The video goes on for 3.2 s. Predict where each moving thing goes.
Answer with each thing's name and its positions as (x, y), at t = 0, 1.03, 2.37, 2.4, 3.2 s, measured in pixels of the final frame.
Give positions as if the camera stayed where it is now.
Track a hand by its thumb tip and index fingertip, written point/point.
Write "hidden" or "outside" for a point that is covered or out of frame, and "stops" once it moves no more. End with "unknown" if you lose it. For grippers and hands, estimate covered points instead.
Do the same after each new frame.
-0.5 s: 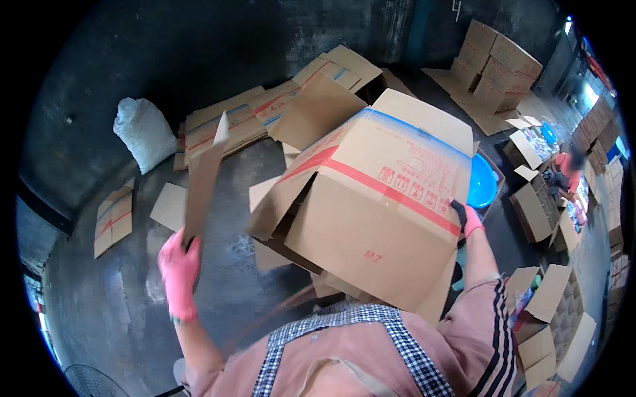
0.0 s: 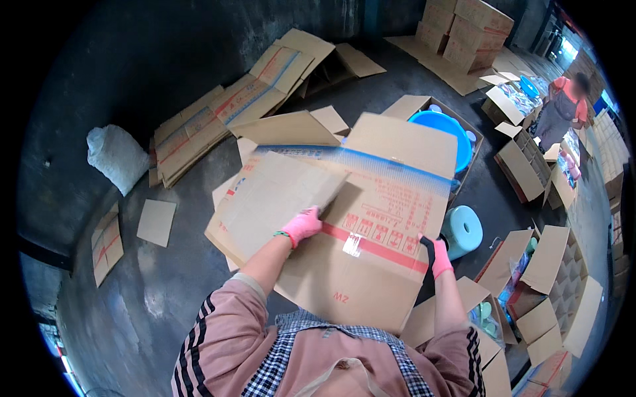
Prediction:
flattened cardboard box with red and blue print: (356, 218) (205, 206) (73, 163) (72, 165) (67, 250)
plain cardboard sheet: (278, 197) (310, 191) (108, 213) (105, 214) (64, 230)
left hand: (319, 220)/(316, 213) (314, 263)/(332, 253) (147, 277)/(152, 265) (143, 277)/(147, 265) (104, 256)/(105, 254)
right hand: (422, 232)/(423, 228) (384, 226)/(407, 187) (87, 212)/(88, 202) (84, 212)/(85, 202) (147, 245)/(153, 237)

